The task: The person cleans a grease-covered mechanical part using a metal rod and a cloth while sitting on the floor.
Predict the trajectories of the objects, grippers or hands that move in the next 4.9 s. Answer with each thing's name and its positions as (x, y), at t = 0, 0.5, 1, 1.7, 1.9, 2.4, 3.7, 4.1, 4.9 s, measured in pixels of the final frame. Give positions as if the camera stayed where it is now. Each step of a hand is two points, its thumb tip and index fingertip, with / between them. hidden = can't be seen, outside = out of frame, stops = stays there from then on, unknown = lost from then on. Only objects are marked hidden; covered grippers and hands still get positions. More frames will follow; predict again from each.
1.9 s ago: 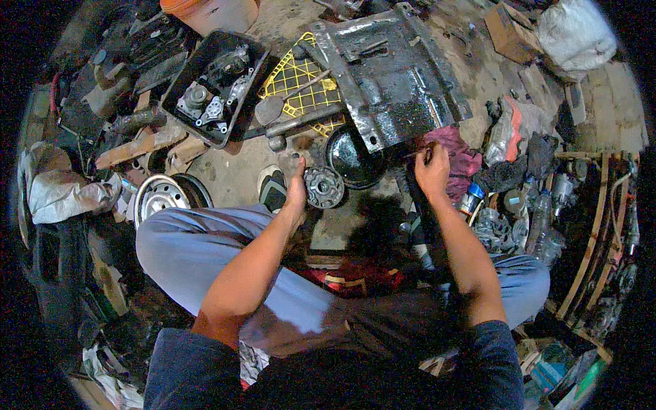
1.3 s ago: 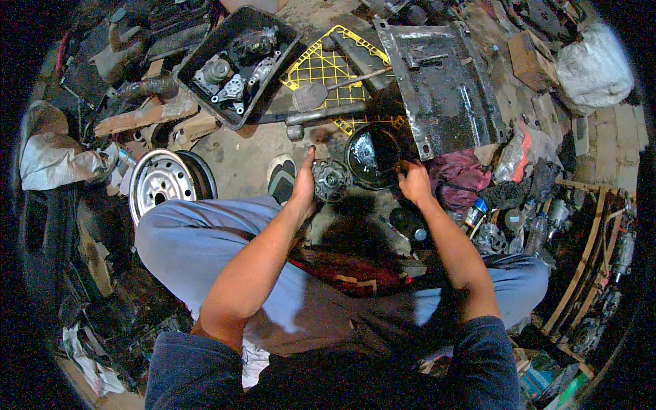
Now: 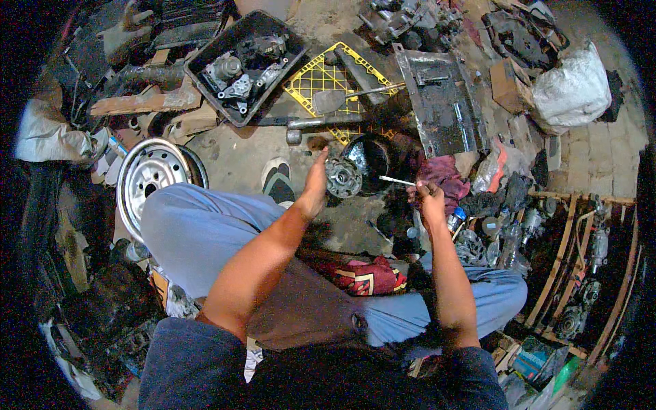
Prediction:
round metal compressor plate: (342, 177) (338, 177) (366, 187) (444, 129) (453, 128) (449, 128) (438, 135) (449, 140) (456, 147)
flat-tipped metal rod: (402, 182) (409, 172) (449, 217) (512, 170) (508, 170) (487, 178) (488, 180) (494, 180) (504, 186)
left hand: (326, 147)/(345, 157) (321, 146)/(340, 155) (349, 137)/(374, 156) (424, 80)/(452, 88) (434, 80)/(456, 81) (431, 83)/(453, 92) (422, 88)/(448, 105) (432, 93)/(452, 107) (438, 102)/(462, 108)
right hand: (418, 180)/(415, 181) (425, 174)/(419, 177) (459, 221)/(465, 215) (520, 176)/(528, 165) (508, 180)/(521, 171) (486, 180)/(491, 176) (483, 177)/(485, 175) (488, 177)/(490, 175) (507, 181)/(500, 182)

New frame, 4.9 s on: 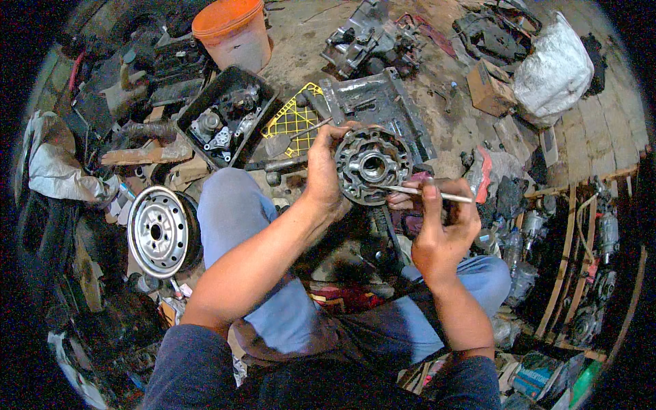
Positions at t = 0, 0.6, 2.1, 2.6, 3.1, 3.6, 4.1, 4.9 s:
flat-tipped metal rod: (425, 194) (417, 212) (397, 219) (424, 231) (458, 198) (435, 208) (425, 204) (412, 190)
left hand: (343, 127)/(374, 126) (339, 129)/(370, 128) (326, 136)/(356, 128) (323, 139)/(351, 129) (329, 142)/(367, 138) (328, 143)/(359, 133) (336, 143)/(363, 132) (335, 144)/(361, 143)
right hand: (427, 188)/(422, 191) (412, 199)/(409, 199) (398, 213)/(392, 209) (413, 223)/(416, 221) (446, 192)/(470, 191) (417, 198)/(436, 200) (405, 195)/(416, 196) (395, 184)/(402, 189)

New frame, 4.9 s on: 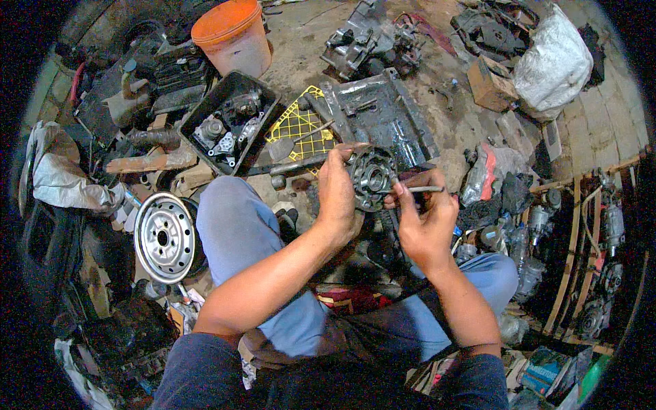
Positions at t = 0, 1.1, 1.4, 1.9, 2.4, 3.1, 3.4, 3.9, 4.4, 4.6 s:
round metal compressor plate: (372, 178) (373, 179) (373, 181) (376, 182) (376, 184) (387, 200) (387, 204) (391, 206) (393, 198) (393, 199)
flat-tipped metal rod: (415, 190) (439, 184) (430, 193) (408, 201) (429, 198) (429, 199) (420, 202) (432, 195) (428, 215) (424, 221)
left hand: (337, 146)/(363, 144) (343, 147)/(376, 147) (349, 152)/(378, 151) (352, 156)/(382, 154) (348, 152)/(377, 153) (372, 164)/(399, 168) (374, 165)/(399, 173) (379, 161)/(406, 174) (377, 157)/(408, 164) (376, 159)/(410, 165)
right hand: (398, 184)/(405, 188) (427, 182)/(431, 175) (417, 189)/(422, 182) (399, 201)/(400, 192) (414, 194)/(416, 189) (417, 195)/(421, 190) (407, 201)/(413, 194) (413, 193)/(419, 190) (405, 210)/(419, 206) (402, 216)/(414, 210)

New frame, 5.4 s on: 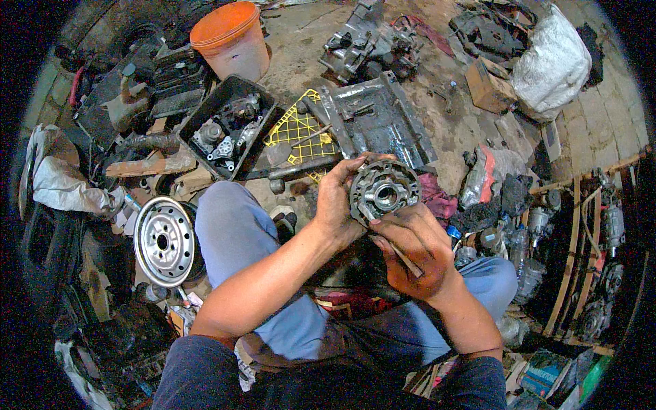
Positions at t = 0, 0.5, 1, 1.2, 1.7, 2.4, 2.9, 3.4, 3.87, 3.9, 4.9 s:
flat-tipped metal rod: (398, 252) (421, 226) (430, 213) (432, 211) (426, 214) (458, 230) (435, 234) (428, 235) (441, 200) (446, 202) (438, 236)
left hand: (358, 158)/(389, 155) (353, 150)/(387, 149) (365, 158)/(395, 159) (369, 159)/(399, 165) (371, 160)/(399, 170) (362, 158)/(399, 166) (352, 156)/(385, 153) (360, 163)/(385, 158) stops
right hand: (383, 245)/(378, 226) (409, 220)/(412, 209) (418, 208)/(419, 199) (416, 206)/(417, 198) (415, 206)/(414, 201) (438, 214)/(448, 215) (414, 224)/(427, 217) (412, 225)/(423, 217) (441, 186)/(432, 201) (443, 189)/(436, 202) (420, 225)/(429, 219)

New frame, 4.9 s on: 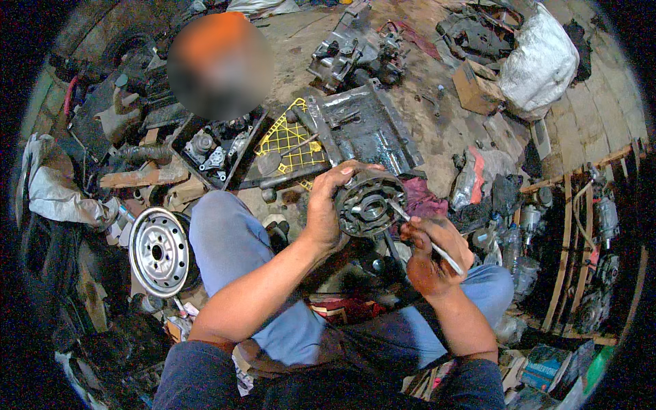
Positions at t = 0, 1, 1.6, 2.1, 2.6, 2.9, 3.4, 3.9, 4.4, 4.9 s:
flat-tipped metal rod: (425, 238) (449, 225) (427, 235) (438, 233) (422, 236) (421, 233) (443, 211) (442, 226) (425, 226) (437, 223)
left hand: (344, 168)/(375, 167) (337, 163)/(363, 161) (339, 164)/(366, 159) (338, 165)/(363, 169) (342, 167)/(367, 164) (344, 165)/(368, 162) (345, 165)/(375, 166) (349, 171)/(383, 174) (354, 175)/(388, 181) (351, 175)/(386, 181)
right hand: (407, 227)/(415, 221) (431, 216)/(430, 214) (409, 225)/(416, 219) (424, 219)/(421, 217) (407, 227)/(408, 215) (406, 222)/(409, 216) (426, 200)/(431, 195) (427, 211)/(434, 201) (412, 216)/(412, 204) (416, 214)/(413, 203)

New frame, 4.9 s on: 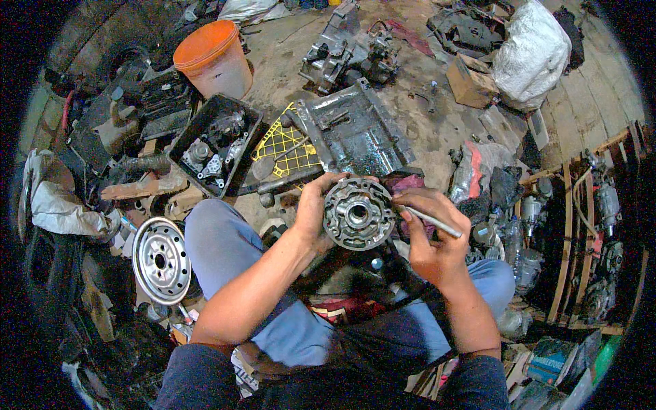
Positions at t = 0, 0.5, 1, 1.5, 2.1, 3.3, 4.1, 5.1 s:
flat-tipped metal rod: (427, 218) (408, 229) (427, 227) (407, 232) (413, 218) (414, 219) (421, 239) (409, 233)
left hand: (341, 175)/(376, 180) (342, 173)/(374, 181) (339, 172)/(375, 176) (339, 173)/(374, 178) (337, 172)/(366, 178) (340, 175)/(369, 180) (336, 175)/(365, 179) (335, 175)/(359, 176)
right hand: (406, 211)/(401, 200) (399, 222)/(389, 203) (404, 213)/(404, 204) (393, 218)/(392, 202) (394, 211)/(391, 201) (396, 210)/(397, 203) (402, 226)/(404, 218) (393, 222)/(392, 213)

